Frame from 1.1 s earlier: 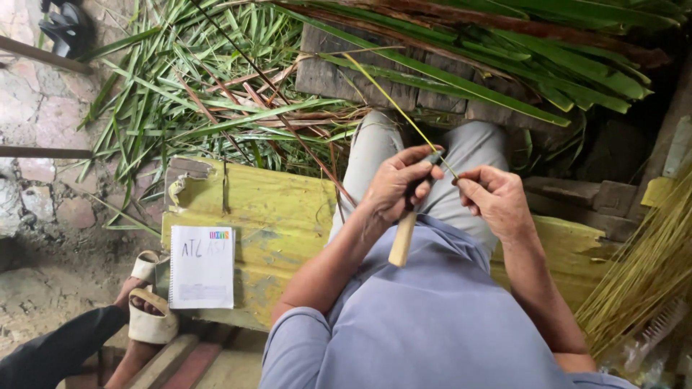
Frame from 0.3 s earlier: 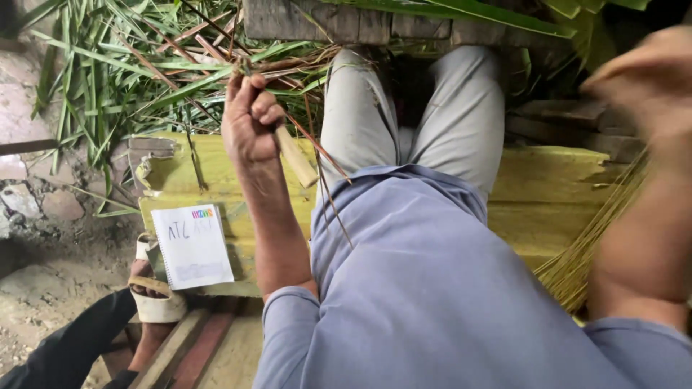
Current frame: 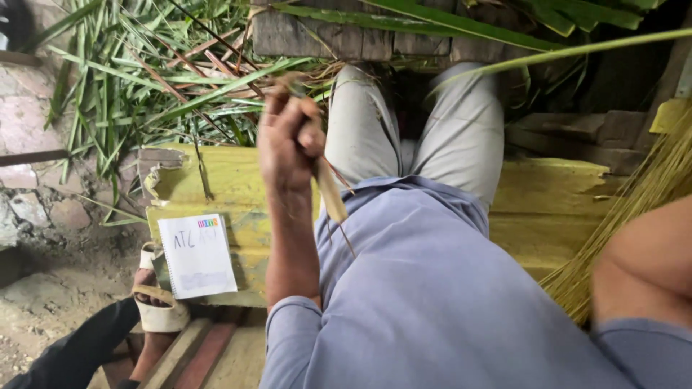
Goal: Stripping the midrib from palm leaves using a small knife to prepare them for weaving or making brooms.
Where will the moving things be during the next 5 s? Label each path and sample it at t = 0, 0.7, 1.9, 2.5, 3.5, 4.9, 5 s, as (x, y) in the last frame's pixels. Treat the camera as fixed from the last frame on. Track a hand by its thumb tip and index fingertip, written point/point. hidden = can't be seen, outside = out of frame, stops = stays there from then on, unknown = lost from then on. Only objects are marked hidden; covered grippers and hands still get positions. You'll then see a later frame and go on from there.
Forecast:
small knife with wooden handle: (319, 160) (369, 168) (380, 184) (319, 151) (344, 165) (388, 180) (379, 170)
thin yellow-green palm midrib: (562, 52) (438, 121) (353, 80) (409, 129) (390, 120) (364, 86) (363, 87)
left hand: (291, 95)/(291, 74) (366, 120)/(368, 108) (391, 138)/(396, 117) (299, 96)/(293, 78) (345, 107)/(338, 83) (394, 134)/(391, 114) (382, 125)/(379, 106)
right hand: outside/(658, 45) (457, 161)/(456, 144) (432, 145)/(423, 143) (463, 161)/(455, 154) (447, 156)/(439, 148) (451, 153)/(443, 147) (453, 156)/(448, 149)

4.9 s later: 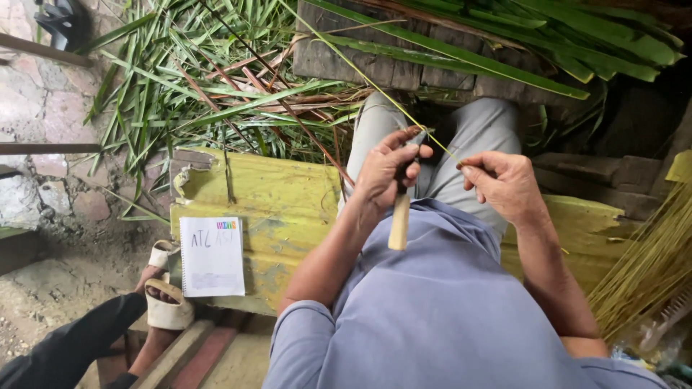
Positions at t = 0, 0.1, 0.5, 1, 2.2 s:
small knife with wooden handle: (403, 191) (395, 181) (358, 158) (409, 192) (348, 165)
thin yellow-green palm midrib: (389, 99) (388, 100) (400, 130) (388, 92) (416, 117)
left hand: (414, 148)/(412, 128) (402, 138)/(401, 120) (352, 106)/(353, 94) (419, 149)/(416, 131) (342, 110)/(341, 101)
right hand: (467, 171)/(460, 164) (469, 174)/(464, 167) (489, 201)/(482, 191) (454, 165)/(447, 158) (484, 173)/(480, 169)

